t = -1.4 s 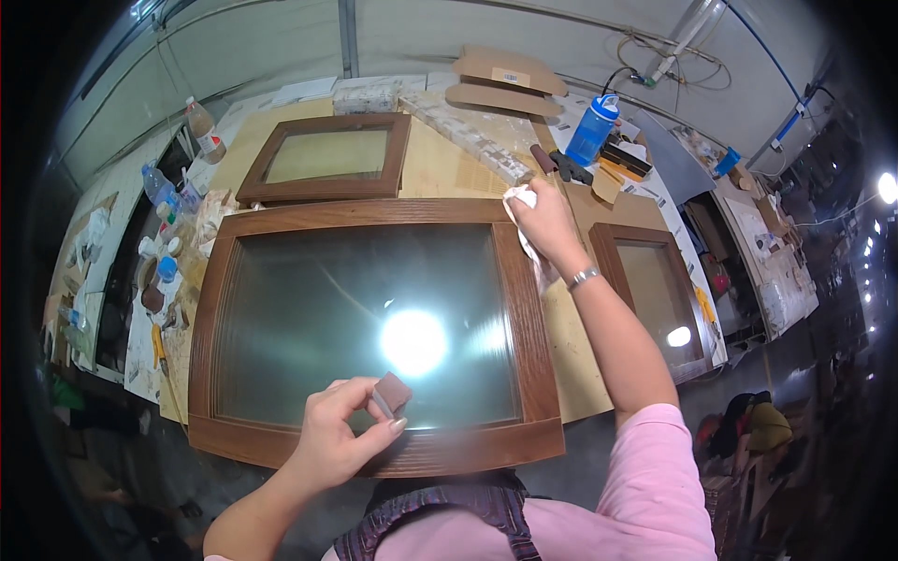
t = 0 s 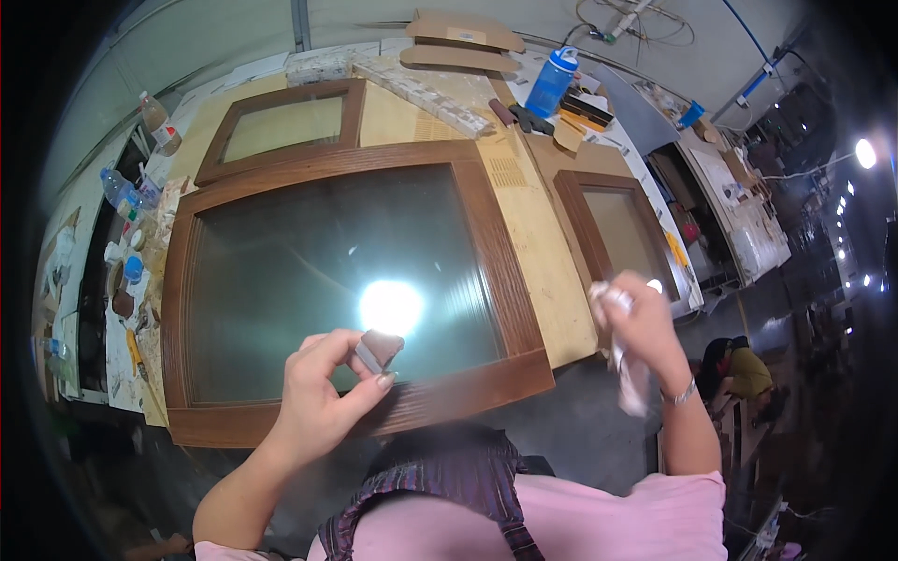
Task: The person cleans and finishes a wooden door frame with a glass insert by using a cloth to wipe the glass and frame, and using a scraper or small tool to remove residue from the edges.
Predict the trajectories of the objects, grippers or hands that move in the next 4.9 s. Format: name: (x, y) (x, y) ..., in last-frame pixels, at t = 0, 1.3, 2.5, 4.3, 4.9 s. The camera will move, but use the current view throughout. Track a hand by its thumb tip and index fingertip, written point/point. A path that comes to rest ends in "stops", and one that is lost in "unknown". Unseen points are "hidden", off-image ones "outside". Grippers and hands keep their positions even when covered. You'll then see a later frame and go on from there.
large wooden door frame with glass insert: (344, 285) (322, 284) (306, 291) (387, 270) (435, 278)
white wiping cloth: (617, 337) (491, 153) (514, 236) (548, 360) (507, 305)
small brown sanding pad: (377, 351) (327, 332) hidden hidden hidden
left hand: (382, 383)/(379, 351) (330, 369)/(314, 341) (187, 400)/(166, 356) (259, 408)/(258, 315) (470, 277)/(511, 264)
right hand: (602, 299)/(604, 299) (483, 154)/(492, 151) (511, 243)/(513, 232) (533, 296)/(530, 297) (365, 389)/(398, 345)

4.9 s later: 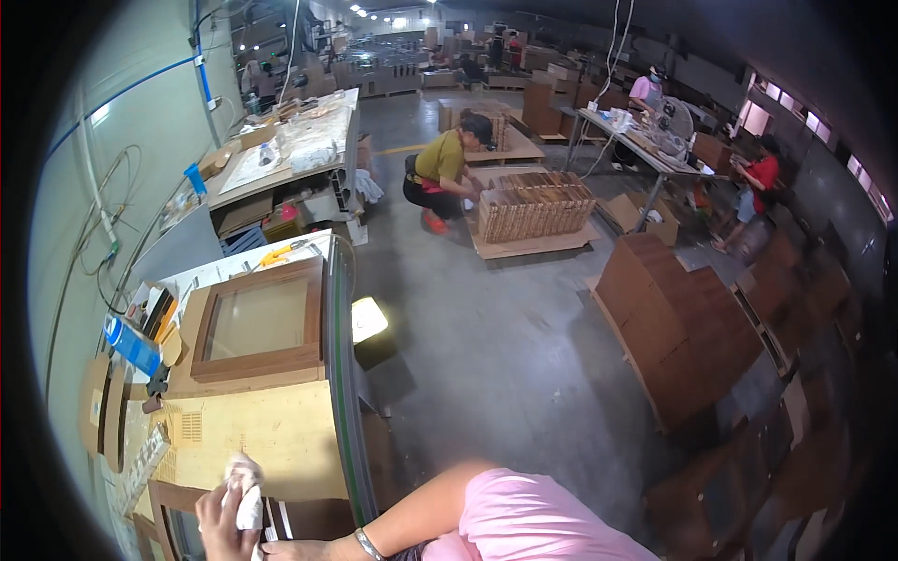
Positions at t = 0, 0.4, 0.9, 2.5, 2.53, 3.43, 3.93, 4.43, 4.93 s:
large wooden door frame with glass insert: (246, 530) outside outside outside outside outside outside outside outside
white wiping cloth: (247, 494) (255, 492) (195, 490) (150, 500) (147, 496) (184, 484) (170, 531) hidden outside
left hand: (225, 519)/(213, 489) (239, 523)/(226, 486) (252, 545)/(251, 510) (176, 505)/(163, 480) (171, 504)/(155, 481) (211, 490)/(191, 462) (181, 537)/(163, 516) unknown
right hand: outside outside outside outside outside outside outside outside (261, 492)/(249, 471)

